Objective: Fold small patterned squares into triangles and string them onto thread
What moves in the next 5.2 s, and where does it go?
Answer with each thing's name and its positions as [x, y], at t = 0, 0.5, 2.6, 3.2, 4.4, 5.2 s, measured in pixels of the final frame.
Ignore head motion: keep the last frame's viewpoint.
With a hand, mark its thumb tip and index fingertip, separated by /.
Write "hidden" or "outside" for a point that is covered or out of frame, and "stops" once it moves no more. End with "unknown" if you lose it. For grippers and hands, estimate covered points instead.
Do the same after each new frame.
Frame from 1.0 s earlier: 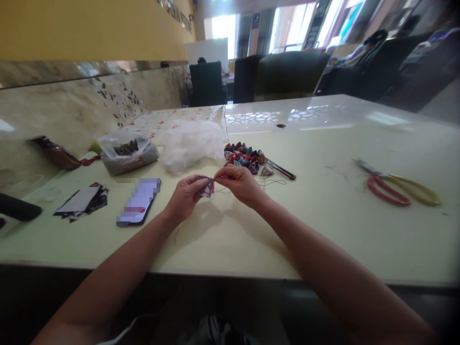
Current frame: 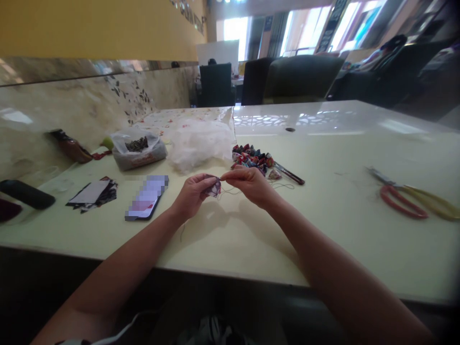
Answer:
small patterned fabric square: [215, 187] [215, 188] [187, 169] [198, 172] [194, 170] [200, 174]
needle with long dark thread: [221, 179] [222, 180] [304, 171] [233, 173] [261, 167] [244, 171]
left hand: [218, 178]/[217, 181] [219, 180]/[219, 182] [193, 166]/[190, 171] [202, 170]/[201, 172] [199, 167]/[197, 171] [204, 171]/[202, 174]
right hand: [226, 180]/[220, 182] [224, 181]/[220, 184] [418, 159]/[429, 154] [235, 170]/[237, 170] [274, 150]/[276, 152] [244, 165]/[248, 169]

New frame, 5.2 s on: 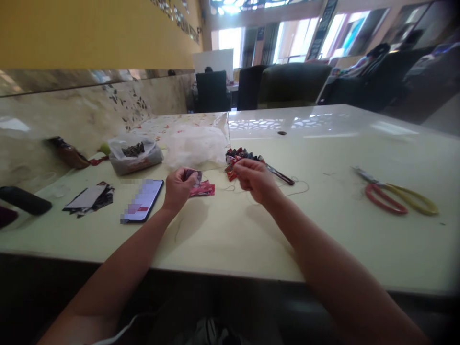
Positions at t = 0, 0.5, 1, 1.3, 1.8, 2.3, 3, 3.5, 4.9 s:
small patterned fabric square: [193, 176] [189, 176] [191, 176] [202, 184] [195, 178] [201, 184] [196, 179] [210, 186] [211, 179]
needle with long dark thread: [234, 172] [282, 176] [278, 183] [274, 189] [235, 174] [226, 178] [247, 184] [219, 183] [221, 181]
left hand: [197, 174]/[196, 177] [193, 172]/[191, 175] [195, 172]/[193, 175] [205, 177]/[202, 178] [199, 174]/[197, 176] [206, 176]/[204, 178] [200, 174]/[199, 176] [213, 181]/[207, 181] [209, 187]/[214, 189]
right hand: [233, 168]/[238, 171] [309, 151]/[322, 157] unknown

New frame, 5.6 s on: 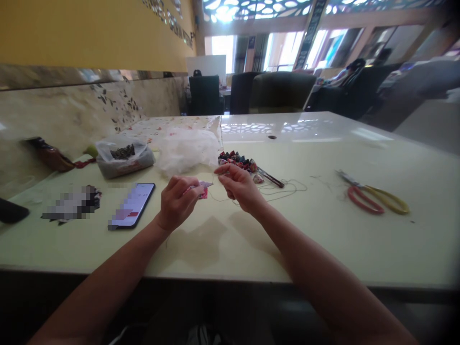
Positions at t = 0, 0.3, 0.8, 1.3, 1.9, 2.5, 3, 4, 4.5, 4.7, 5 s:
small patterned fabric square: [204, 186] [204, 189] [205, 192] [204, 194] [205, 192] [204, 191] [203, 191] [203, 193] [203, 196] stops
needle with long dark thread: [217, 177] [213, 186] [215, 183] [212, 182] [213, 183] [212, 185] [211, 185] [211, 185] [210, 187] stops
left hand: [202, 189]/[205, 191] [202, 188]/[203, 190] [205, 187]/[201, 186] [206, 187]/[202, 187] [205, 186]/[202, 188] [205, 185]/[203, 185] [206, 187]/[203, 186] [205, 186]/[204, 186] [207, 188]/[205, 189] [209, 190]/[206, 191] [210, 192]/[206, 194]
right hand: [217, 178]/[215, 176] [214, 184]/[215, 189] [216, 183]/[219, 188] [212, 183]/[212, 185] [216, 182]/[217, 187] [213, 186]/[212, 191] [214, 186]/[212, 192] [212, 186]/[211, 191] [210, 188]/[211, 192] stops

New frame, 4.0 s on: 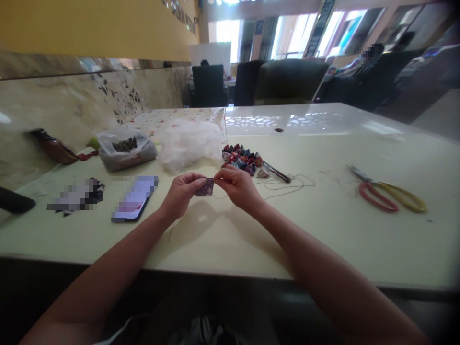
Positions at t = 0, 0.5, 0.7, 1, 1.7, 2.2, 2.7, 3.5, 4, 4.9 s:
small patterned fabric square: [206, 187] [206, 190] [207, 192] [207, 192] [205, 187] [197, 183] [193, 176] [190, 175] [183, 179] [170, 189]
needle with long dark thread: [214, 179] [214, 181] [212, 182] [210, 182] [211, 184] [251, 210] [289, 235] [297, 216] [286, 230] [265, 255]
left hand: [208, 180]/[207, 180] [210, 182]/[208, 183] [212, 184]/[209, 185] [214, 186]/[210, 188] [206, 185]/[205, 186] [197, 178]/[196, 177] [190, 173]/[192, 172] [187, 170]/[188, 170] [177, 174]/[176, 177] [166, 186]/[166, 188]
right hand: [215, 180]/[214, 185] [214, 182]/[214, 186] [214, 183]/[212, 185] [213, 183]/[211, 186] [219, 173]/[223, 179] unknown

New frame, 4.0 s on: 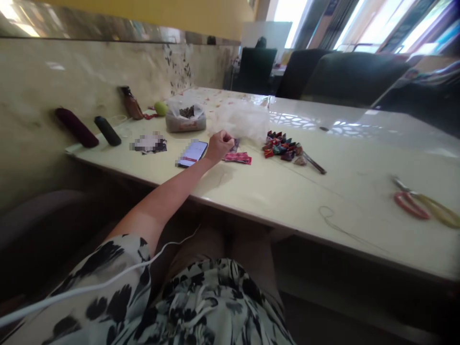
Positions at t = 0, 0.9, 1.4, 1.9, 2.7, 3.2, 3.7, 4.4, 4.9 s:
small patterned fabric square: [234, 145] [222, 151] [218, 151] [218, 149] stops
needle with long dark thread: [320, 193] [298, 205] [304, 208] [309, 209] [308, 211] [313, 211] stops
left hand: [231, 140]/[231, 142] [218, 148]/[219, 149] [214, 147]/[215, 148] stops

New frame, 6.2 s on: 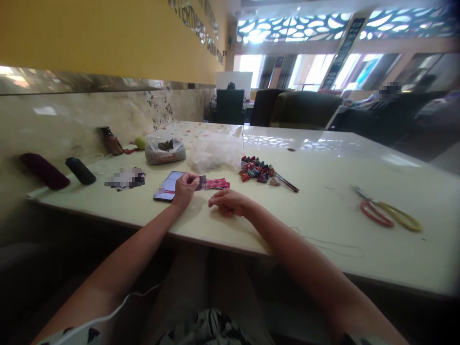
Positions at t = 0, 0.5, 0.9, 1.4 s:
needle with long dark thread: [296, 232] [252, 210] [277, 213] [249, 202]
right hand: [208, 203]/[214, 203] [253, 183]/[269, 190] [305, 176]/[322, 193] [252, 185]/[251, 188]

